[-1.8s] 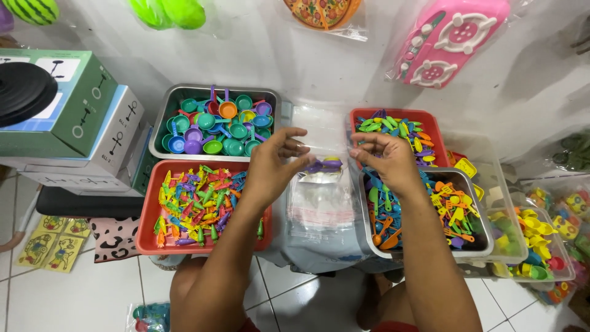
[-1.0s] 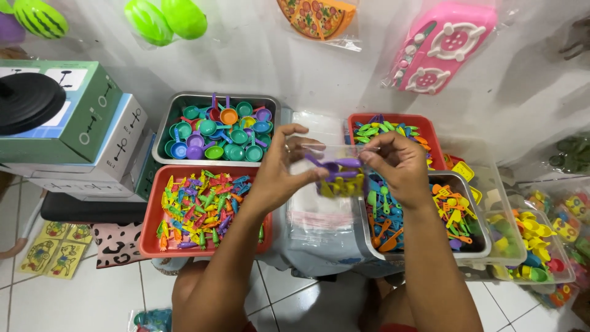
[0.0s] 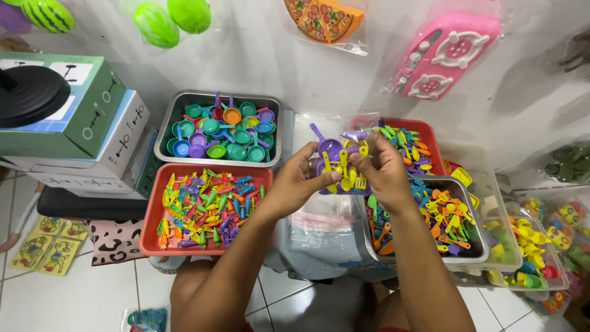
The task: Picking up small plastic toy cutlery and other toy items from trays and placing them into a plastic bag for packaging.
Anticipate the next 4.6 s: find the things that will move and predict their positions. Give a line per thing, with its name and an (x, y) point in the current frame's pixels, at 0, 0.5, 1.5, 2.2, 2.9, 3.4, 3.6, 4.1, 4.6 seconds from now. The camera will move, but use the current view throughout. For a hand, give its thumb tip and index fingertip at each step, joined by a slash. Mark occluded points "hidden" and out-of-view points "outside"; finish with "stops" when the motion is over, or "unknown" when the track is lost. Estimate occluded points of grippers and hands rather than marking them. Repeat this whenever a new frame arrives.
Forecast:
clear bag of purple and yellow toy kitchenware: (339, 166) (348, 185) (347, 185) (250, 212) outside outside (145, 325) (142, 314) (142, 314)
left hand: (338, 177)/(335, 148) (340, 200)/(347, 172) (339, 199)/(346, 170) (235, 247)/(222, 215) outside outside (149, 331)/outside (145, 330)/outside (156, 201)/(146, 196)
right hand: (353, 156)/(352, 143) (364, 163)/(359, 155) (362, 159)/(357, 152) (329, 202)/(322, 160) (327, 196)/(324, 186) unknown

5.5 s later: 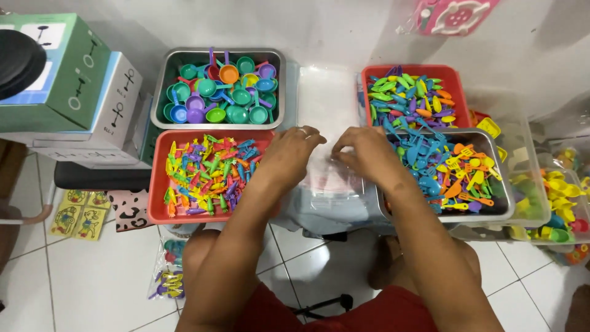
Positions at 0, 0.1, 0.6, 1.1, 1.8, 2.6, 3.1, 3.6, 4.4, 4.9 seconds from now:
clear plastic bag: (330, 171) (334, 165) (339, 143) (333, 130) (328, 137) (349, 131) (344, 136) (361, 122) (327, 126) (348, 142)
left hand: (298, 161)/(322, 144) (296, 158)/(327, 139) (330, 120)/(335, 110) (323, 109)/(323, 107) (310, 107)/(315, 106) unknown
right hand: (338, 159)/(335, 157) (341, 154)/(338, 152) (359, 131)/(361, 121) (324, 146)/(347, 119) (341, 154)/(352, 92) (364, 123)/(360, 115) (366, 127)/(359, 117) (373, 135)/(374, 96) (379, 164)/(369, 119) (374, 161)/(371, 147)

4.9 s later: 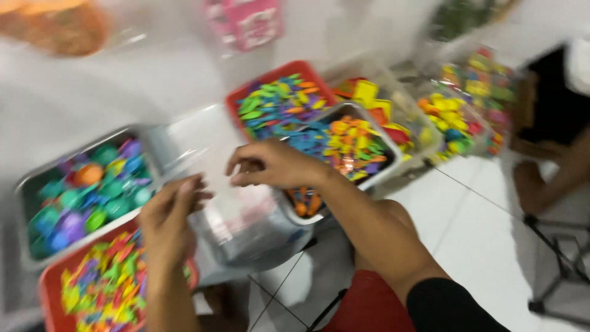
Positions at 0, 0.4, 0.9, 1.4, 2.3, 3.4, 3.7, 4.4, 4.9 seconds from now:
clear plastic bag: (208, 180) (186, 178) (184, 181) (178, 209) (205, 207) (193, 210) (194, 209) (202, 211) (202, 214)
red toy stove with purple burners: (396, 136) (396, 136) (389, 113) (217, 152) (189, 158) (165, 177) (166, 178) (172, 189) (164, 181)
left hand: (188, 186)/(197, 179) (167, 191)/(172, 190) (163, 196)/(168, 194) (170, 199)/(173, 190) (204, 200)/(191, 181) (193, 191)/(183, 179) (202, 197)/(193, 177) (199, 199)/(194, 181) (200, 203)/(184, 175)
right hand: (236, 185)/(232, 172) (396, 118)/(394, 108) (383, 128)/(388, 102) (243, 135)/(240, 107) (230, 155)/(234, 124) (197, 172)/(203, 126) (198, 171)/(207, 134) (199, 172)/(209, 151) (200, 162)/(215, 152)

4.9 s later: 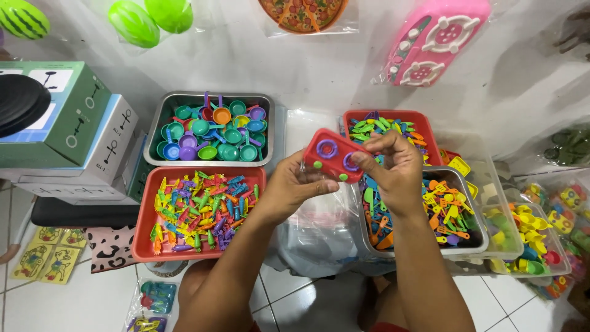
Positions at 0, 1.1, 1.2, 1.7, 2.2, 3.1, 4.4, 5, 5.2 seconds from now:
left hand: (334, 187)/(331, 159) (329, 177)/(328, 149) (330, 173)/(329, 147) (323, 166)/(313, 145) (317, 156)/(302, 141) (313, 162)/(314, 164) (323, 184)/(317, 140) (327, 173)/(325, 154) (327, 172)/(324, 153)
right hand: (353, 156)/(368, 155) (357, 158)/(367, 151) (357, 157)/(368, 150) (357, 154)/(369, 148) (357, 157)/(366, 150) (360, 157)/(368, 151) (352, 167)/(359, 155) (352, 167)/(356, 155) (344, 173)/(346, 154)

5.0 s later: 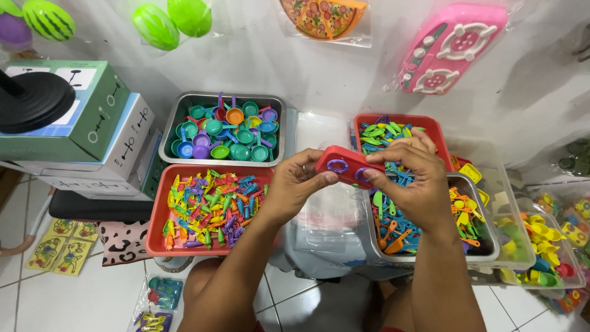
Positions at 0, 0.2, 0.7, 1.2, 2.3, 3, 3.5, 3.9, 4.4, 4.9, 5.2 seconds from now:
clear plastic bag: (334, 194) (333, 194) (337, 191) (335, 189) (330, 183) (330, 183) (312, 171) (319, 170) (331, 174) (336, 177) (338, 177)
red toy stove with purple burners: (349, 167) (346, 170) (349, 167) (349, 170) (330, 188) (332, 188) (312, 176) (318, 174) (331, 181) (337, 184) (337, 185)
left hand: (337, 176)/(336, 157) (337, 175)/(335, 156) (334, 170)/(333, 153) (335, 167)/(336, 146) (327, 160)/(336, 155) (326, 168)/(331, 155) (307, 161)/(312, 153) (313, 164)/(317, 158) (323, 170)/(326, 148) (330, 172)/(336, 150) (331, 172)/(336, 151)
right hand: (363, 170)/(368, 158) (355, 176)/(358, 157) (350, 182)/(353, 151) (357, 170)/(353, 155) (349, 177)/(350, 169) (345, 185)/(342, 176) (377, 162)/(380, 141) (420, 174)/(420, 162) (458, 194)/(454, 182) (443, 200)/(449, 191) (450, 188)/(463, 174)

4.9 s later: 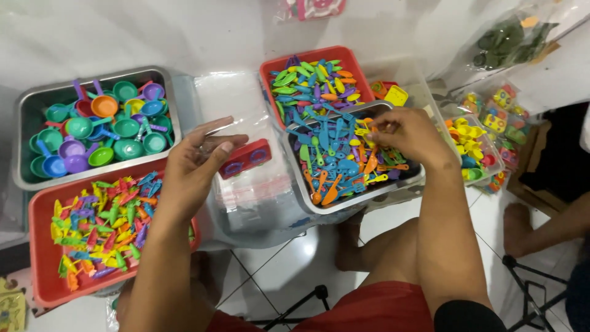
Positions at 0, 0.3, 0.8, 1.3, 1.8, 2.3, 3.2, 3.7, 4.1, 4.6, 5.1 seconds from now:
purple toy utensil: hidden hidden hidden hidden hidden hidden hidden hidden hidden (371, 136) (379, 100)
left hand: (231, 148)/(232, 119) (232, 147)/(233, 120) (233, 150)/(233, 122) (231, 153)/(232, 125) (231, 154)/(231, 126) (234, 155)/(235, 129) (238, 151)/(239, 125) stops
right hand: (371, 140)/(375, 129) (374, 126)/(384, 107) (349, 144)/(349, 132) (353, 159)/(363, 163) (358, 159)/(366, 164) (376, 149)/(381, 147) (379, 140)/(380, 140) (356, 149)/(357, 158) (355, 155)/(359, 157) (374, 150)/(381, 150) (392, 113)/(391, 101)

